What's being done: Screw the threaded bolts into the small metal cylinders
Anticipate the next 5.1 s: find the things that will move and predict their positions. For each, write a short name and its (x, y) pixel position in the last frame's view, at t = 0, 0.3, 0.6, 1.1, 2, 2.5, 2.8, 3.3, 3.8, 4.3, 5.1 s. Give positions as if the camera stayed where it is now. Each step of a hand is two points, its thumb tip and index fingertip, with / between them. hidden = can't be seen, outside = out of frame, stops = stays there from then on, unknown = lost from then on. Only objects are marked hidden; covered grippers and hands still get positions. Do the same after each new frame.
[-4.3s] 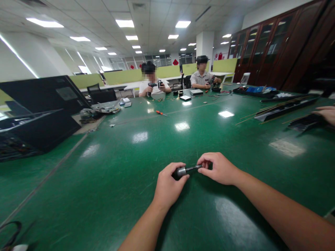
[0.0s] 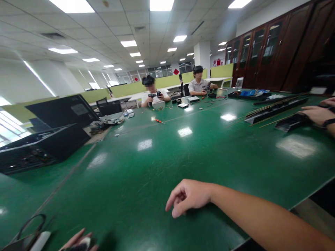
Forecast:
metal cylinder with black shaft: hidden (159, 180) (174, 174) (173, 174) (173, 174) (173, 174) (173, 175) (172, 174) (171, 174) stops
right hand: (174, 220)/(167, 212) (178, 185)/(172, 174) (186, 177)/(178, 164) (182, 177)/(179, 175) (181, 174)/(180, 174) (181, 174)/(180, 175) (181, 174)/(180, 175) (181, 173)/(180, 175) (182, 172)/(180, 173) (182, 171)/(181, 172) (183, 170)/(181, 170)

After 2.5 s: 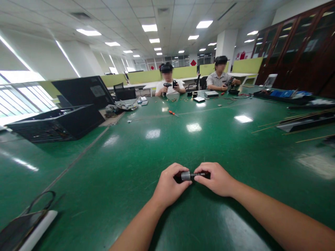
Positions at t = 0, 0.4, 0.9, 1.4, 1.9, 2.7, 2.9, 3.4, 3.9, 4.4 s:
metal cylinder with black shaft: (185, 176) (185, 177) (185, 176) (184, 175) (183, 174) (182, 173) (182, 173) (182, 172) (181, 172) (175, 168)
small metal coil spring: (197, 175) (197, 175) (197, 175) (197, 173) (198, 173) (199, 171) (199, 171) (200, 169) (201, 169) (205, 160)
left hand: (189, 182)/(189, 174) (189, 183)/(189, 175) (189, 183)/(189, 173) (188, 181)/(188, 172) (187, 180)/(187, 171) (186, 179)/(186, 169) (186, 179)/(186, 169) (185, 178)/(186, 169) (186, 178)/(185, 169) (180, 172)/(178, 165)
right hand: (195, 178)/(194, 178) (195, 179)/(194, 179) (196, 178)/(194, 178) (197, 177)/(194, 177) (197, 176)/(195, 176) (198, 174)/(196, 174) (198, 173)/(196, 174) (199, 173)/(197, 172) (201, 172)/(198, 172) (206, 158)/(204, 166)

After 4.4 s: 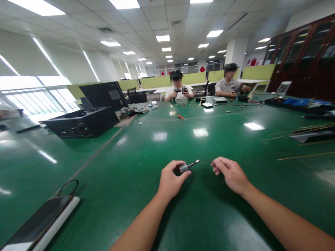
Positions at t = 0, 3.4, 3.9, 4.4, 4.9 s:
metal cylinder with black shaft: hidden (142, 197) (196, 179) stops
left hand: (189, 172)/(187, 166) (160, 200)/(157, 184) (199, 184)/(202, 175) stops
right hand: (214, 161)/(211, 168) (206, 196)/(197, 185) (206, 189)/(201, 180) (204, 184)/(202, 183) (206, 184)/(203, 183)

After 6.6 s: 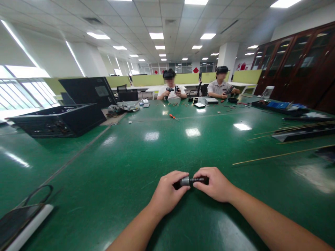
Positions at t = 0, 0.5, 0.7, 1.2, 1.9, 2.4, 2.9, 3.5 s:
metal cylinder with black shaft: (185, 181) (185, 181) (185, 181) (183, 180) (182, 180) (181, 179) (180, 179) (179, 177)
left hand: (188, 187)/(191, 178) (188, 186)/(191, 177) (188, 187)/(190, 177) (186, 185)/(189, 176) (184, 185)/(188, 175) (183, 183)/(187, 174) (182, 183)/(185, 173) (180, 181)/(183, 172)

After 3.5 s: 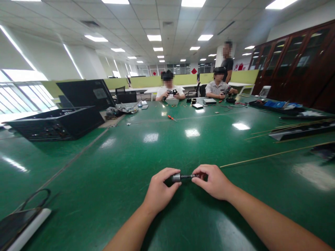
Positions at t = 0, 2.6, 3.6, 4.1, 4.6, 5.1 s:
metal cylinder with black shaft: (176, 178) outside hidden hidden hidden hidden
metal cylinder with black shaft: hidden hidden hidden hidden (126, 201) (185, 177)
small metal coil spring: (195, 176) (186, 202) hidden hidden hidden hidden
right hand: (193, 180)/(192, 179) (185, 209)/(187, 204) (184, 213)/(183, 208) (184, 215)/(183, 209) (185, 206)/(184, 201) (191, 185)/(189, 175)

